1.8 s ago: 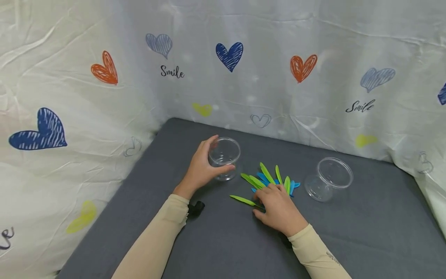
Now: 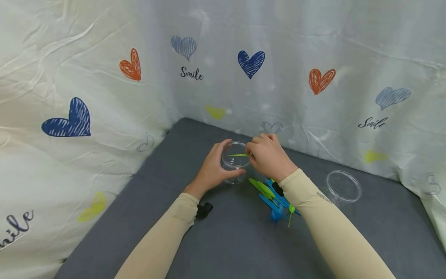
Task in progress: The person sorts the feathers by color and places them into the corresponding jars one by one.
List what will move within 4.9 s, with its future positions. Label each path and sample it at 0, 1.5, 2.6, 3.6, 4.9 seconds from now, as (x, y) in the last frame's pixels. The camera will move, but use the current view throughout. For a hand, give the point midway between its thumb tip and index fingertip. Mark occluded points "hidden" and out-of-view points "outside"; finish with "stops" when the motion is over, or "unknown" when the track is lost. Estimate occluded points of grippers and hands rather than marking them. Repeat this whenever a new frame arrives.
green feather: (240, 155) (233, 168) stops
green feather: (266, 190) (266, 190) (266, 189) (264, 188) (237, 153)
right hand: (235, 154) (251, 165) (263, 196) (265, 197) (233, 153)

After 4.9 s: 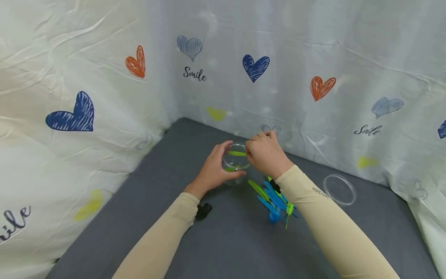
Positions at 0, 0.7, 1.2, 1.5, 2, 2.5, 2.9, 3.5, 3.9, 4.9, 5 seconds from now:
green feather: (239, 154) (235, 167) hidden hidden hidden hidden hidden hidden hidden hidden hidden
green feather: (279, 184) (279, 184) (279, 184) (279, 184) (279, 184) (279, 183) (277, 184) (276, 173) (273, 161) (239, 157) (238, 158)
right hand: (235, 154) (239, 155) (255, 165) (265, 179) (270, 195) (273, 198) (273, 197) (276, 184) (275, 169) (239, 154) (235, 154)

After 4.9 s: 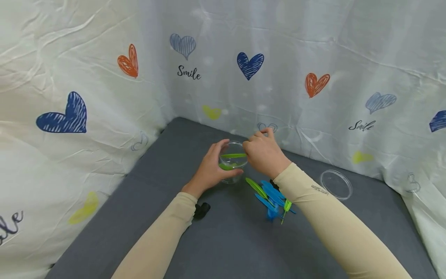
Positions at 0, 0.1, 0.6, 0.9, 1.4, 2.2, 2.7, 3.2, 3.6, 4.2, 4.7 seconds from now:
green feather: (235, 156) (235, 156) (231, 159) (231, 160) (230, 166) hidden hidden hidden hidden hidden hidden
green feather: (256, 188) (256, 188) (256, 188) (256, 188) (256, 188) (256, 188) (256, 188) (257, 188) (256, 188) (259, 184) (266, 160)
right hand: (235, 152) (231, 153) (225, 154) (224, 156) (229, 155) (260, 195) (258, 200) (258, 200) (259, 199) (264, 192) (272, 168)

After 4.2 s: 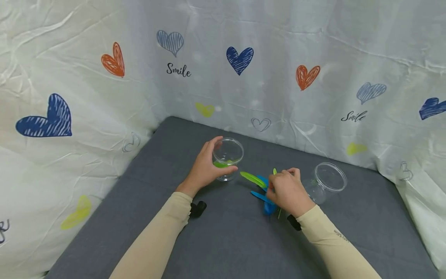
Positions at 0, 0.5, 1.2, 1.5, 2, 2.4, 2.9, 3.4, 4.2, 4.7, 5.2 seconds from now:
green feather: (254, 180) (260, 155) (234, 149) (230, 150) (226, 152) (224, 154) (223, 162) hidden hidden hidden hidden
right hand: (259, 188) (266, 164) (239, 150) (230, 149) (222, 150) (218, 152) (221, 152) (244, 154) (267, 186) (269, 188) (269, 189)

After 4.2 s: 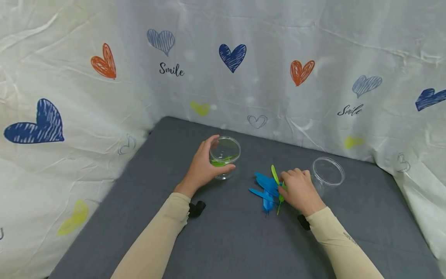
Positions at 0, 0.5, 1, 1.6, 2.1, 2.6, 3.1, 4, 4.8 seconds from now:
green feather: (275, 175) (275, 175) (276, 174) (276, 176) (275, 167) (255, 143) (230, 148) (224, 156) (226, 162)
right hand: (265, 183) (267, 186) (267, 187) (271, 184) (271, 176) (254, 154) (228, 152) (217, 155) (235, 156)

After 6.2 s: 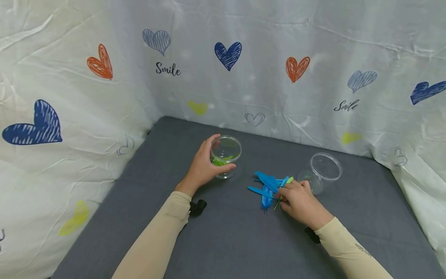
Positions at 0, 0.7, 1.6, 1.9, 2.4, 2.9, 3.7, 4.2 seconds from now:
green feather: (286, 188) hidden (285, 183) (270, 158) (235, 138) (221, 137) (222, 153) (223, 159)
right hand: (265, 200) (264, 206) (263, 182) (246, 159) (215, 138) (197, 134) (197, 139) (202, 143)

